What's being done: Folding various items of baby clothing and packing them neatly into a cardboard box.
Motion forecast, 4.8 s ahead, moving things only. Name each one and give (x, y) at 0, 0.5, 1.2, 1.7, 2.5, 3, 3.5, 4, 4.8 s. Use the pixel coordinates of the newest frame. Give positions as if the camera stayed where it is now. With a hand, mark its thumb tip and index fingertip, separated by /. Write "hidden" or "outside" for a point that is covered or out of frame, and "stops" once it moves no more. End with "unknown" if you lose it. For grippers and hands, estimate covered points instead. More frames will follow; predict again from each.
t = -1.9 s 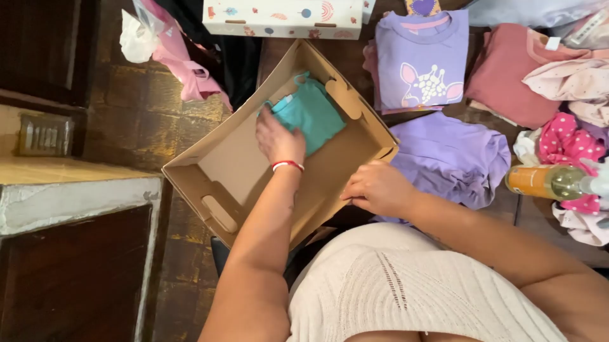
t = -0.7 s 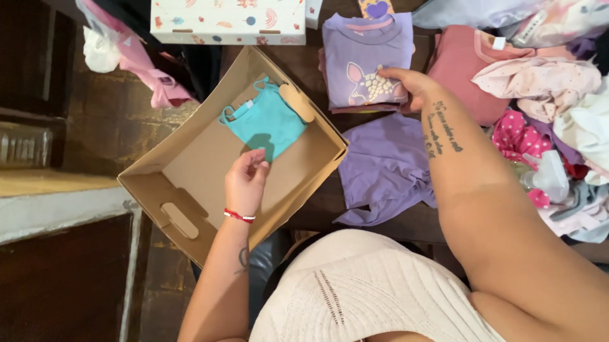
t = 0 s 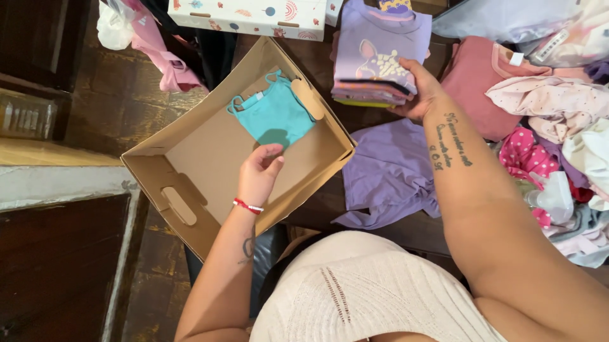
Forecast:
stack of folded clothes topped by a lilac giraffe shirt: (381, 53) (406, 40) (247, 142) (260, 117) (260, 121) (268, 115) (275, 110) stops
purple long-sleeved baby shirt: (392, 175) (392, 175) (392, 175) (392, 175) (392, 175) (392, 175) (392, 175) (392, 175) (421, 180)
left hand: (281, 158)/(282, 149) (306, 133)/(315, 135) (280, 165)/(305, 129) (271, 115)/(290, 96) (243, 117)/(259, 114) (236, 118)/(252, 122) (230, 126)/(233, 129) (309, 187)/(324, 164) (358, 193)/(355, 170)
right hand: (398, 60)/(392, 74) (445, 41)/(418, 55) (280, 145)/(284, 134) (289, 123)/(297, 110) (281, 126)/(293, 117) (238, 147)/(231, 106) (236, 134)/(229, 104) (381, 148)/(387, 117) (481, 224)/(480, 223)

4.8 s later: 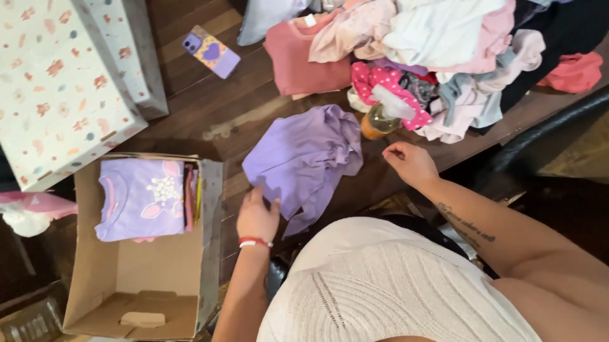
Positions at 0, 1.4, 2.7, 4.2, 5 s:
purple long-sleeved baby shirt: (303, 161) (303, 165) (322, 136) (335, 149) (288, 233)
spray bottle with orange label: (383, 116) (383, 116) (422, 148) (415, 125) (415, 125)
left hand: (278, 203)/(263, 188) (293, 209)/(290, 200) (276, 136)/(276, 128) (302, 156)/(309, 115) (207, 197)/(216, 189)
right hand: (384, 155)/(385, 154) (391, 124)/(410, 83) (414, 156)/(404, 139) (447, 143)/(471, 108) (334, 199)/(339, 178)

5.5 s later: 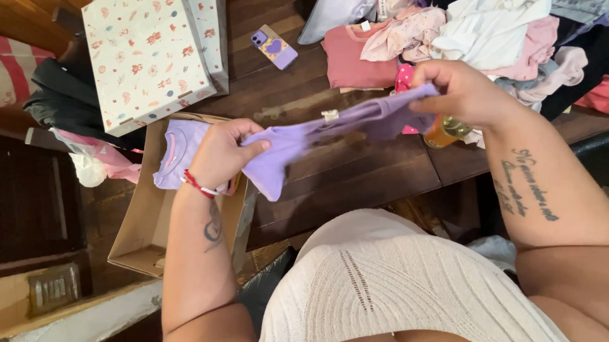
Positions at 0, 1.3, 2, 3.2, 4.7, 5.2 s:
purple long-sleeved baby shirt: (338, 128) (322, 153) (343, 162) (335, 149) (340, 162) (341, 162)
left hand: (268, 143)/(263, 148) (301, 190)/(286, 172) (300, 225)/(294, 207) (319, 172)/(310, 154) (296, 221)/(295, 219) (304, 238)/(298, 246)
right hand: (410, 107)/(424, 104) (347, 182)/(342, 155) (396, 155)/(389, 141) (361, 155)/(363, 133) (379, 194)/(369, 178) (403, 200)/(397, 186)

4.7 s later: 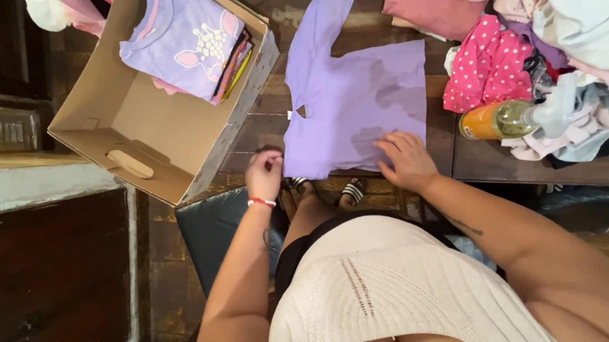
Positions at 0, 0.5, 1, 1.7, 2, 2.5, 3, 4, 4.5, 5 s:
purple long-sleeved baby shirt: (352, 112) (353, 112) (353, 109) (356, 95) (355, 94) (354, 99) (352, 101) (352, 104) (345, 100) (340, 100)
left hand: (279, 160)/(278, 157) (282, 180)/(272, 185) (303, 196)/(301, 196) (305, 128)/(294, 128) (295, 129)/(290, 124) (288, 134)/(285, 127) (288, 134)/(284, 135) (305, 157)/(306, 143) (288, 123)/(317, 139) (273, 123)/(318, 139)
right hand: (378, 165)/(376, 144) (400, 180)/(401, 162) (409, 169)/(408, 163) (416, 129)/(422, 124) (418, 117)/(423, 117) (414, 127)/(418, 122) (418, 126)/(421, 119) (386, 166)/(402, 128) (319, 78)/(333, 64) (337, 49)/(333, 47)

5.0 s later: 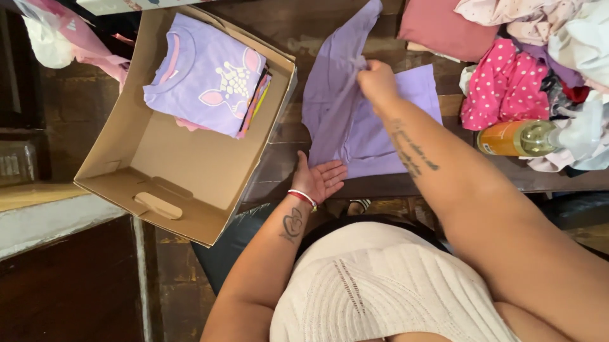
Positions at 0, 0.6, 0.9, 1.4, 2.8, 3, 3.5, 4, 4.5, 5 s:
purple long-sleeved baby shirt: (364, 125) (372, 123) (371, 126) (374, 125) (375, 133) (375, 133) (378, 141) (370, 146) (370, 146) (384, 145)
left hand: (297, 151)/(341, 163) (323, 158)/(331, 163) (327, 167)/(326, 168) (325, 166)/(323, 166) (320, 101)/(299, 73) (316, 100)/(302, 81) (320, 135)/(319, 131) (320, 140)/(323, 125) (317, 145)/(323, 142) (312, 149)/(330, 139)
right hand: (359, 78)/(354, 75) (435, 151)/(439, 161) (421, 156)/(410, 151) (402, 186)/(400, 150) (412, 89)/(407, 62) (417, 81)/(411, 65) (430, 120)/(429, 114) (336, 96)/(349, 108) (357, 104)/(355, 91) (398, 199)/(389, 194)

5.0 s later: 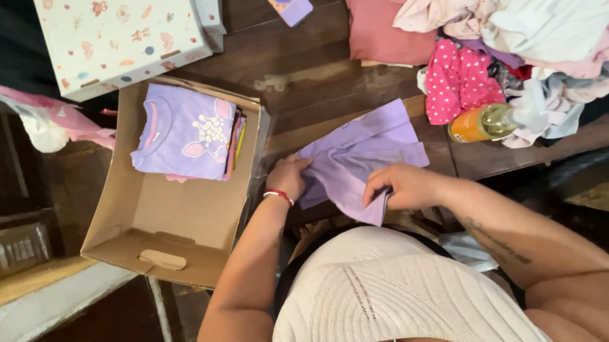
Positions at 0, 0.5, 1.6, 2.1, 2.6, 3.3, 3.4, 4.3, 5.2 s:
purple long-sleeved baby shirt: (358, 160) (363, 154) (367, 154) (365, 154) (364, 149) (336, 163) (330, 159) (323, 168) (339, 141)
left hand: (297, 176)/(311, 163) (322, 133)/(334, 149) (322, 148)/(305, 148) (332, 166)/(334, 140) (363, 172)/(351, 143) (340, 135)/(347, 125) (320, 152)/(318, 143) (347, 177)/(326, 154) (281, 154)/(336, 135)
right hand: (377, 209)/(368, 205) (367, 160)/(368, 153) (327, 205)/(317, 186) (345, 182)/(347, 145) (397, 141)/(428, 114) (357, 152)/(361, 128) (336, 179)/(330, 147) (323, 194)/(310, 171) (351, 175)/(351, 177)

